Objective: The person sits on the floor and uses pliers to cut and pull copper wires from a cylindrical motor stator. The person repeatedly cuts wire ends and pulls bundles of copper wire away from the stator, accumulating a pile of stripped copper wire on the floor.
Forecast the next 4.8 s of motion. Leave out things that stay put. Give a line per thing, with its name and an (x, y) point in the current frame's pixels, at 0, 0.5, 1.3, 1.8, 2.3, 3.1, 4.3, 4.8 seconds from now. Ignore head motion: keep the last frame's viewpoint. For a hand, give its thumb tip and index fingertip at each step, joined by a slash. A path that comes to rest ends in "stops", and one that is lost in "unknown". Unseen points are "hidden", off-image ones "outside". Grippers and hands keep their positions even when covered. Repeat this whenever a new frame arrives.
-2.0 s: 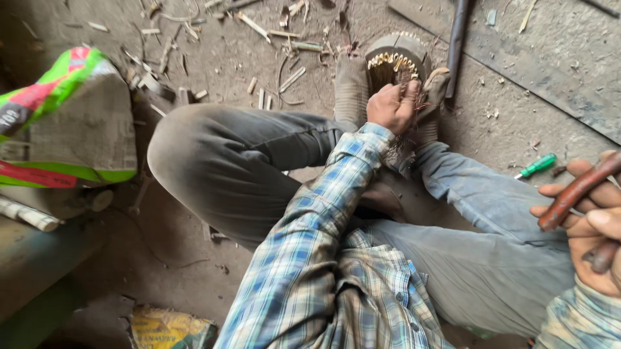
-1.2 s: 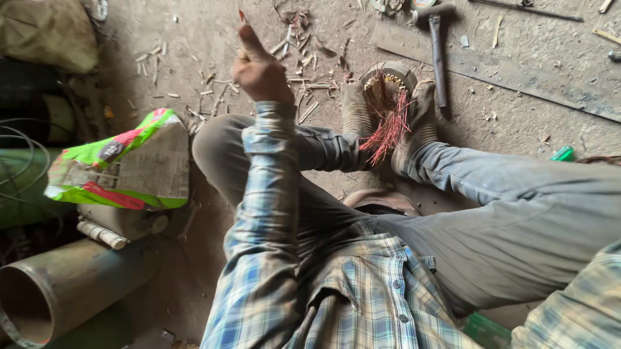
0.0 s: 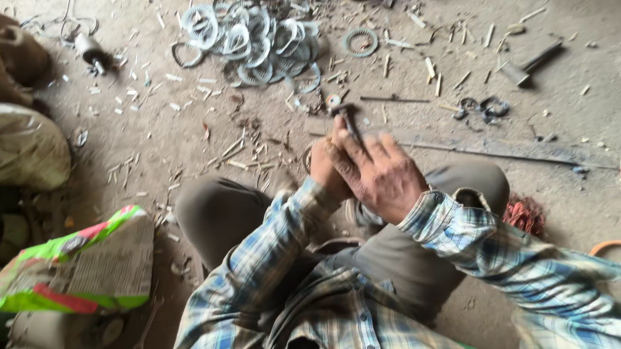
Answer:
left hand: (336, 117)/(357, 136) (320, 78)/(339, 105) (355, 98)/(343, 111) (365, 144)/(360, 146) (357, 118)/(356, 125) (359, 135)/(355, 132) (344, 74)/(346, 81) (331, 64)/(333, 77)
right hand: (356, 171)/(335, 142) (343, 112)/(349, 115) (354, 116)/(344, 117) (348, 163)/(314, 115) (361, 129)/(352, 114) (374, 135)/(361, 141) (352, 113)/(344, 70) (363, 88)/(359, 76)

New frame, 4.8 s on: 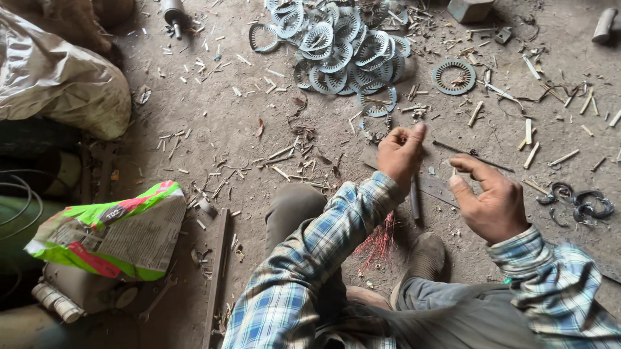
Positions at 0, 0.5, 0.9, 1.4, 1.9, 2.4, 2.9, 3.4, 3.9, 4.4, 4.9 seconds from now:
cylindrical motor stator: (372, 199) (372, 199) (372, 199) (372, 199) (372, 199) (372, 199) (372, 199) (372, 199) (374, 201) (361, 212) (353, 210)
bundle of copper wire strands: (378, 238) (378, 238) (378, 238) (378, 238) (378, 238) (378, 238) (378, 238) (393, 238) (389, 226) (358, 233) (335, 235)
left hand: (421, 125)/(418, 139) (430, 134)/(430, 163) (430, 134)/(438, 159) (473, 211)/(463, 170) (390, 178)/(400, 185) (366, 185)/(374, 188) (355, 176)/(354, 168) (398, 240)/(397, 223) (380, 204)/(387, 208) (329, 209)/(335, 211) (303, 188)/(286, 180)
right hand: (455, 177)/(455, 159) (432, 182)/(437, 166) (439, 184)/(439, 157) (457, 189)/(459, 182) outside outside (556, 314)/(594, 308) (528, 266)/(544, 251) (408, 230)/(401, 236) (405, 222)/(415, 210) (358, 221)/(366, 201)

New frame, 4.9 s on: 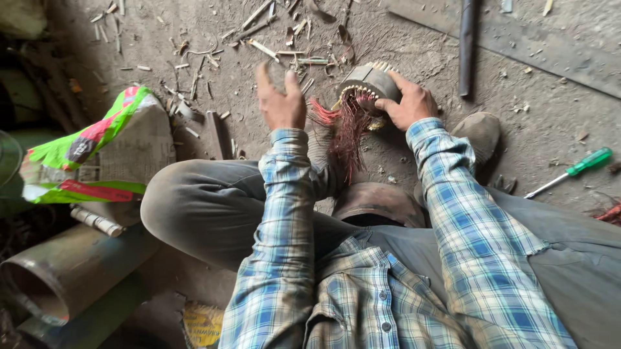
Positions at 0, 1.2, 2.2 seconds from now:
cylindrical motor stator: (371, 88) (372, 81) (385, 78)
bundle of copper wire strands: (347, 128) (371, 103) (382, 102)
left hand: (294, 71)/(268, 61) (383, 117)/(347, 93) (347, 77)/(328, 56)
right hand: (378, 105)/(391, 72) (388, 87)/(390, 59) unknown

